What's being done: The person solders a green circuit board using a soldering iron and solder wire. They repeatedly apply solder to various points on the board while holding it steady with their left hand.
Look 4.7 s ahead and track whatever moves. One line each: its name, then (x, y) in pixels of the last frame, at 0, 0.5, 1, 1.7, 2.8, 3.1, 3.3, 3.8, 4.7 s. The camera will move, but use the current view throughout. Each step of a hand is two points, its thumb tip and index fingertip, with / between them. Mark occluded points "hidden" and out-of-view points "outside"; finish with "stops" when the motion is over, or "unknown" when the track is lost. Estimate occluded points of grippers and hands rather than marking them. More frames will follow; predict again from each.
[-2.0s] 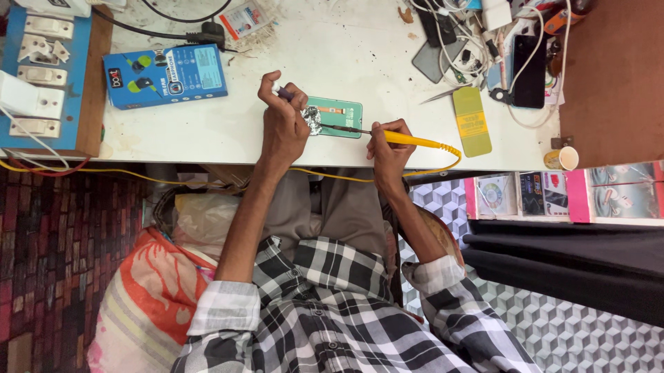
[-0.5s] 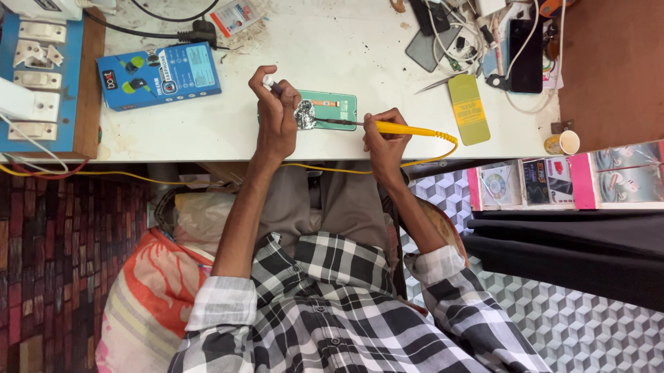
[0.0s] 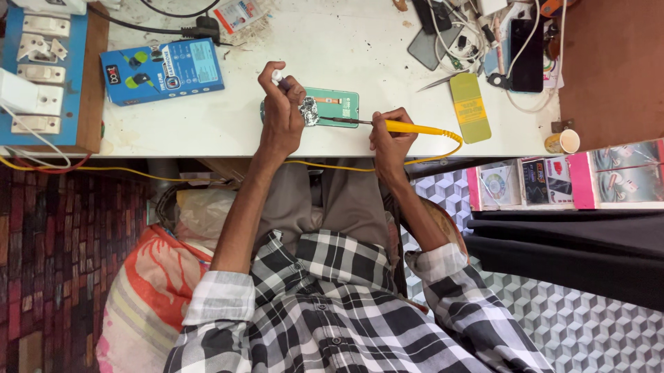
yellow soldering iron: (396, 126) (395, 127) (395, 126) (397, 125) (382, 129) (388, 130) stops
purple precision screwdriver with silver cap: (284, 85) (286, 84) (288, 84) (286, 80) (279, 82) (281, 85) (278, 85) (280, 85) (245, 83)
left hand: (297, 83)/(285, 64) (298, 83)/(288, 65) (298, 84)/(289, 65) (297, 82)/(287, 63) (299, 84)/(285, 70) (294, 85)/(281, 70) (294, 83)/(281, 69) (293, 82)/(279, 69) (254, 79)/(239, 66)

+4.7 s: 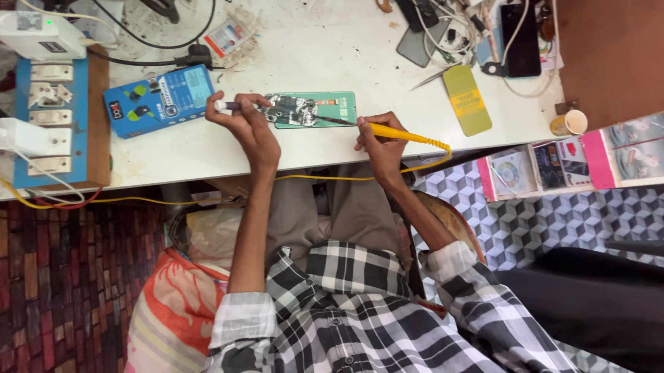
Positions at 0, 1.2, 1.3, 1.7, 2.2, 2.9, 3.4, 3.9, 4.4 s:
yellow soldering iron: (382, 130) (383, 126) (381, 125) (379, 125) (398, 120) (399, 118) (402, 117) (401, 119) (380, 124)
purple precision screwdriver with silver cap: (237, 106) (257, 102) (256, 102) (261, 89) (289, 99) hidden hidden (279, 85) (267, 81)
left hand: (245, 101)/(230, 90) (264, 95)/(256, 85) (262, 96)/(254, 85) (272, 84)/(270, 75) (305, 115)/(286, 93) (303, 134)/(284, 106) (299, 136)/(281, 100) (298, 99)/(279, 79) (272, 74)/(278, 79)
right hand: (362, 120)/(367, 124) (364, 117)/(367, 120) (362, 115)/(367, 117) (360, 117)/(366, 115) (379, 106)/(381, 110) (379, 104)/(381, 109) (383, 102)/(383, 107) (380, 105)/(382, 109) (362, 115)/(366, 116)

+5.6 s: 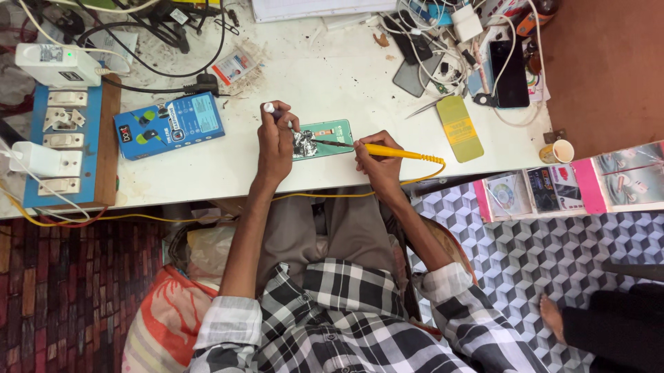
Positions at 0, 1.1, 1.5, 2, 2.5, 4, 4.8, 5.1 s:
yellow soldering iron: (376, 149) (384, 158) (397, 149) (394, 151) (405, 154) (387, 162) stops
purple precision screwdriver with silver cap: (277, 114) (279, 121) (283, 122) (284, 121) (288, 122) stops
left hand: (286, 115)/(287, 111) (289, 118)/(293, 119) (294, 121)/(287, 114) (295, 124)/(278, 102) (302, 122)/(287, 107) stops
right hand: (357, 143)/(363, 144) (367, 149)/(370, 150) (382, 144)/(390, 135) (380, 142)/(380, 145) (397, 142)/(395, 144) (374, 152)/(370, 152) stops

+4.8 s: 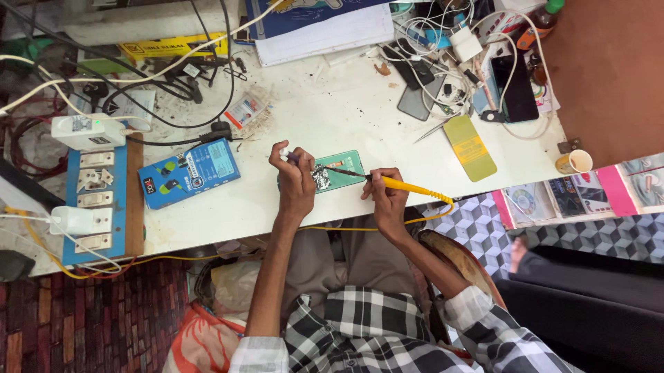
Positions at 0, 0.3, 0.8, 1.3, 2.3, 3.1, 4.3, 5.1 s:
right hand: (376, 174)/(372, 175) (378, 175)/(373, 176) (376, 173)/(372, 173) (384, 168)/(383, 164) (372, 165)/(373, 167) stops

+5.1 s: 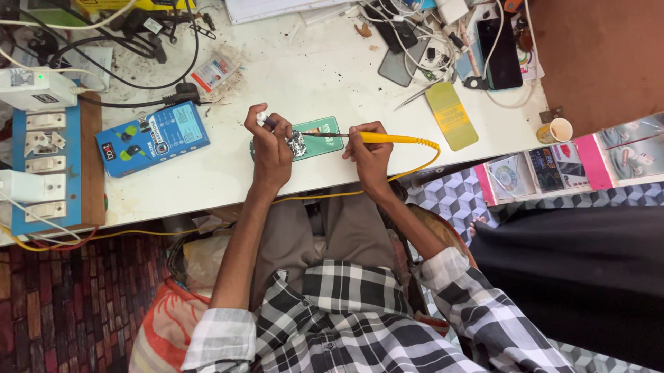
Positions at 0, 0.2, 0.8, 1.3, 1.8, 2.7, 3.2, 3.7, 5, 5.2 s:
purple precision screwdriver with silver cap: (271, 123) (272, 121) (255, 122) (260, 122) stops
left hand: (282, 120)/(268, 107) (280, 122)/(267, 107) (267, 116)/(255, 111) (272, 117)/(261, 109) stops

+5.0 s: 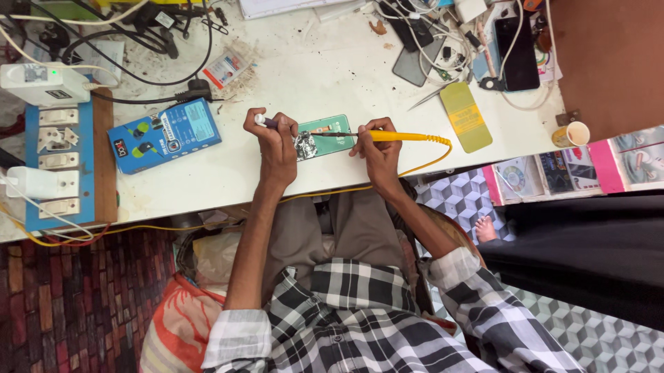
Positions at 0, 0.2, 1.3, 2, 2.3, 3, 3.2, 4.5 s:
yellow soldering iron: (380, 135) (380, 136) (389, 132) (391, 135) (390, 139) (399, 138) (398, 139) (385, 135)
right hand: (362, 127)/(366, 129) (363, 128)/(368, 131) (369, 124)/(376, 125) (372, 125)/(377, 129) (371, 129)/(377, 132) (382, 126)/(386, 124) (383, 127)/(385, 124) (366, 128)/(374, 130)

